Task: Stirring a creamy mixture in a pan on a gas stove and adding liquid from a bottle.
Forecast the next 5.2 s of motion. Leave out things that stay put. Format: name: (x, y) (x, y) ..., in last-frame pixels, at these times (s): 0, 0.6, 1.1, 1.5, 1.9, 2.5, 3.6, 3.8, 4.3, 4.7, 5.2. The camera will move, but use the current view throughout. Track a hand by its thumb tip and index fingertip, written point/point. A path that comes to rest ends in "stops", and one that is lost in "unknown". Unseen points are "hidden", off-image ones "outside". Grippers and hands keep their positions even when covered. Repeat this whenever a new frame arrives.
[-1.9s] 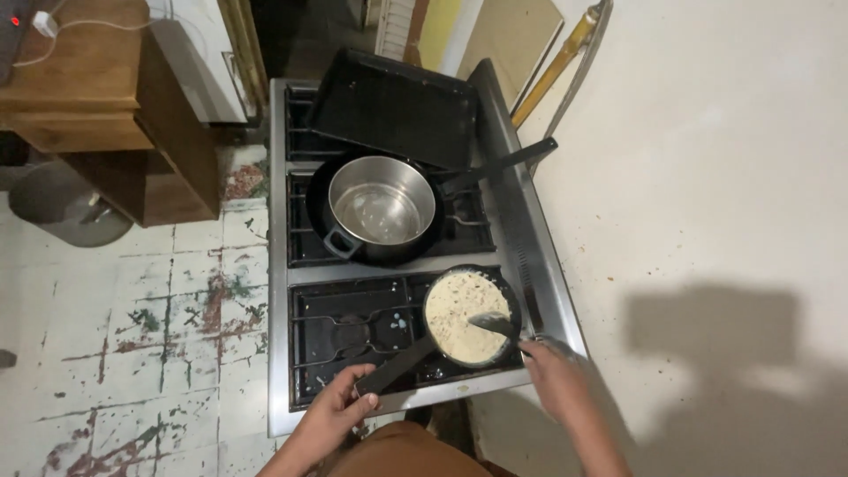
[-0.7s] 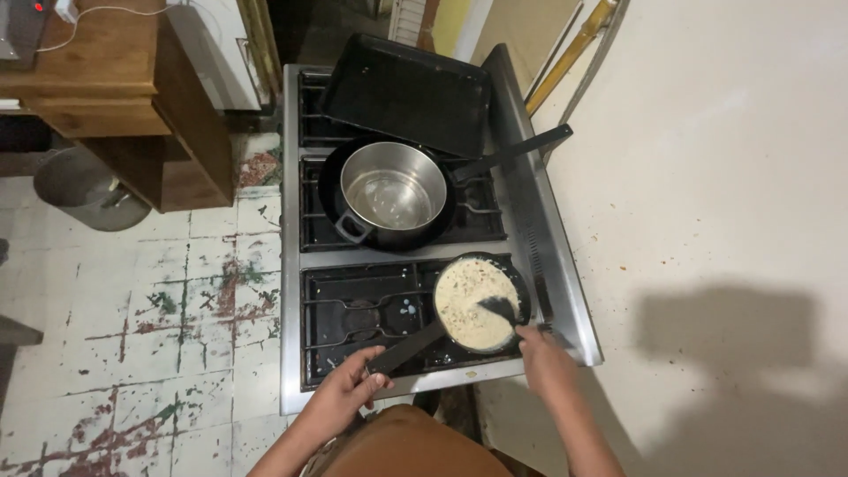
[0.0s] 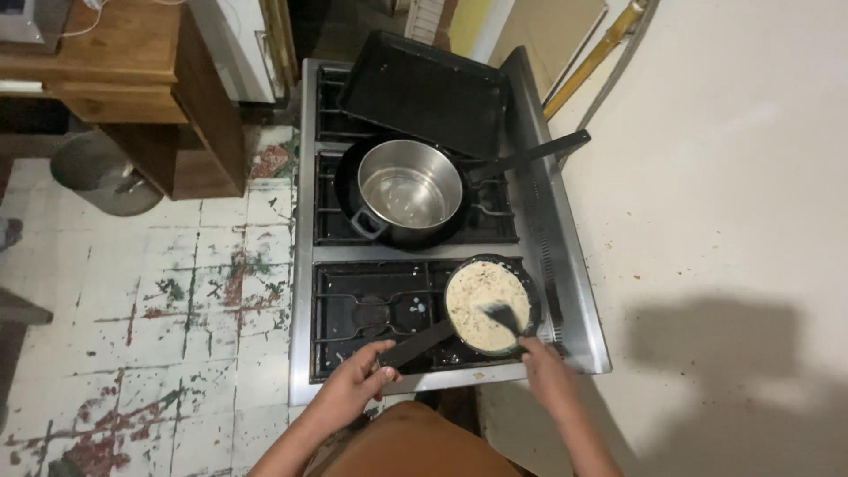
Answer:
black slotted spatula: (510, 322) (501, 313) (492, 324) (492, 320) (495, 311) (503, 313) (515, 330) (528, 321) (509, 325) (515, 327) (506, 303)
right hand: (523, 354)/(519, 340) (511, 350)/(508, 335) (508, 362)/(501, 343) (506, 353)/(503, 336) (509, 347)/(503, 329) (522, 346)/(515, 331) (536, 360)/(531, 345) (552, 362)/(545, 343) (525, 359)/(519, 341) (535, 353)/(527, 339) (534, 327)/(517, 310)

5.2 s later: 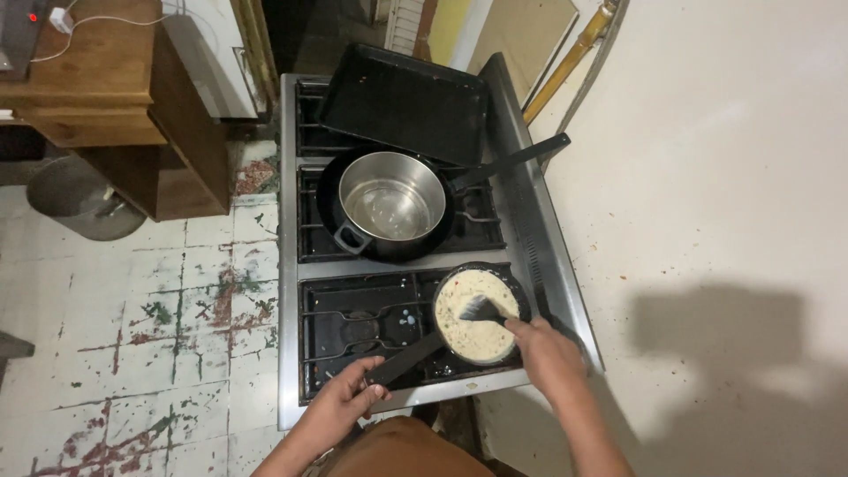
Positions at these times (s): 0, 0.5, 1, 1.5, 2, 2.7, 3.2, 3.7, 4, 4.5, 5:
black slotted spatula: (493, 314) (510, 322) (494, 337) (513, 338) (506, 324) (498, 339) (488, 349) (495, 339) (488, 343) (493, 341) (510, 338)
right hand: (522, 337)/(505, 320) (539, 348)/(523, 334) (507, 370)/(503, 351) (533, 372)/(528, 356) (518, 361)/(516, 345) (500, 381)/(499, 363) (491, 385)/(492, 363) (497, 378)/(498, 357) (496, 380)/(494, 357) (508, 377)/(503, 361) (522, 379)/(519, 361)

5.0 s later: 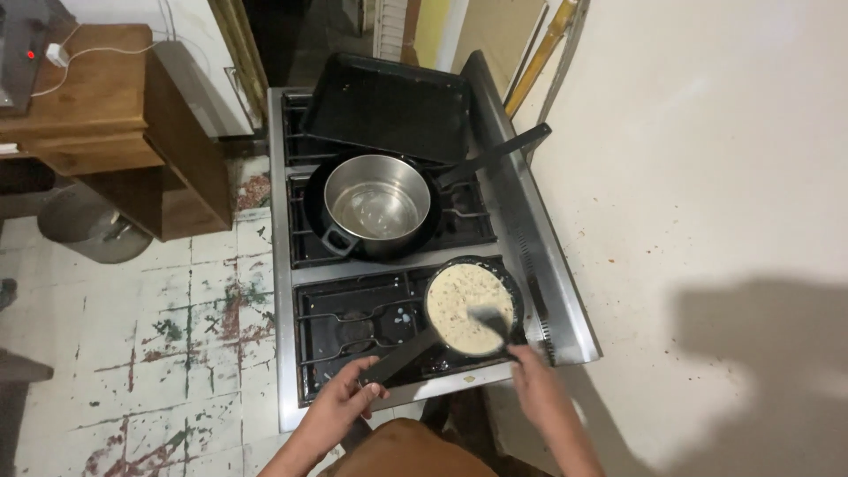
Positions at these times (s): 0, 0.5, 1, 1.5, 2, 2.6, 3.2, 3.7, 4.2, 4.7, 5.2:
black slotted spatula: (500, 327) (504, 308) (488, 293) (470, 311) (471, 321) (490, 323) (501, 332) (490, 318) (512, 335) (504, 317) (494, 303)
right hand: (513, 366)/(511, 349) (514, 345)/(513, 329) (500, 331)/(495, 318) (486, 346)/(481, 329) (487, 355)/(483, 336) (500, 357)/(497, 341) (520, 371)/(514, 354) (502, 353)/(499, 339) (526, 365)/(518, 347) (523, 354)/(518, 336) (506, 335)/(503, 320)

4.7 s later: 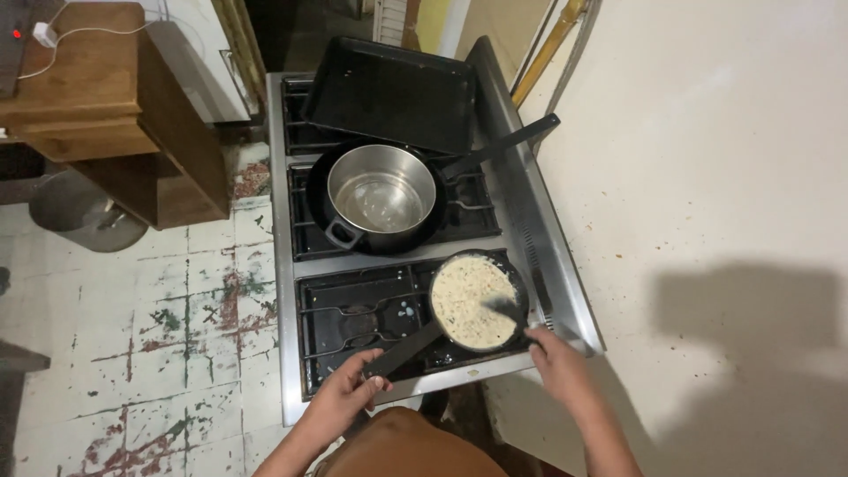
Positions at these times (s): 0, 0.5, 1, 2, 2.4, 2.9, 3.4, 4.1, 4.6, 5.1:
black slotted spatula: (511, 313) (501, 298) (479, 309) (498, 311) (497, 318) (493, 306) (488, 301) (493, 319) (497, 311) (493, 308)
right hand: (530, 350)/(525, 332) (513, 330)/(510, 315) (495, 342)/(491, 323) (509, 344)/(505, 329) (508, 352)/(504, 333) (502, 338)/(499, 322) (496, 338)/(493, 320) (506, 352)/(501, 330) (509, 349)/(503, 328) (503, 344)/(499, 326)

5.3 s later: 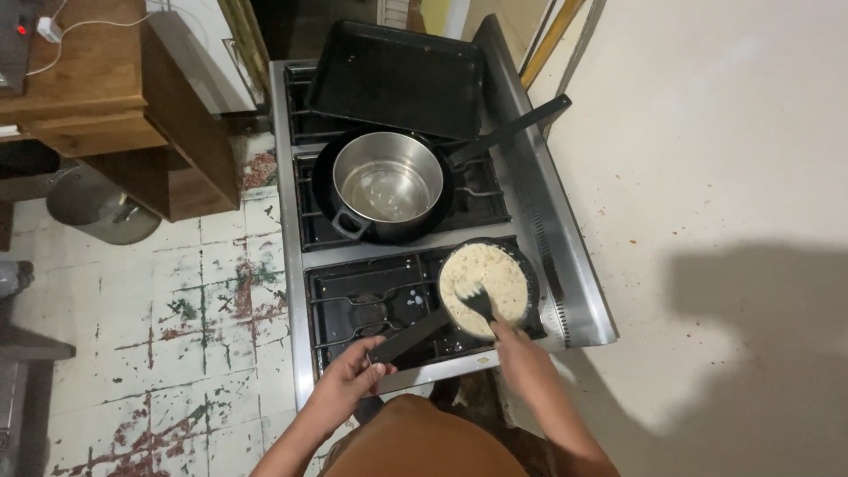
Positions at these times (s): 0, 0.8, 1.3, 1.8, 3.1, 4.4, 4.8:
black slotted spatula: (484, 309) (494, 296) (494, 304) (503, 315) (498, 314) (499, 316) (500, 307)
right hand: (506, 352)/(494, 325) (507, 331)/(503, 311) (513, 342)/(506, 317) (522, 351)/(514, 330) (515, 346)/(510, 328) (518, 350)/(512, 332) (516, 344)/(510, 324)

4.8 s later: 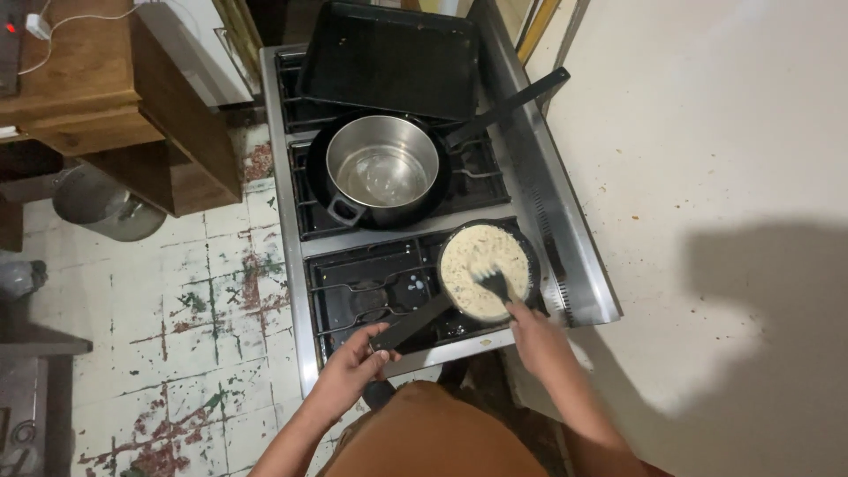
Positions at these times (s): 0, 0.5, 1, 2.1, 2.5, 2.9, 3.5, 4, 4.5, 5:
black slotted spatula: (500, 289) (506, 294) (516, 294) (506, 273) (508, 277) (507, 280) (535, 316) (529, 285) (527, 286) (529, 305)
right hand: (516, 325)/(511, 305) (527, 329)/(520, 311) (536, 326)/(526, 308) (519, 308)/(512, 292) (525, 311)/(516, 293) (524, 313)/(516, 297) (560, 352)/(550, 331) (545, 320)/(536, 305) (544, 321)/(538, 304) (553, 338)/(544, 320)

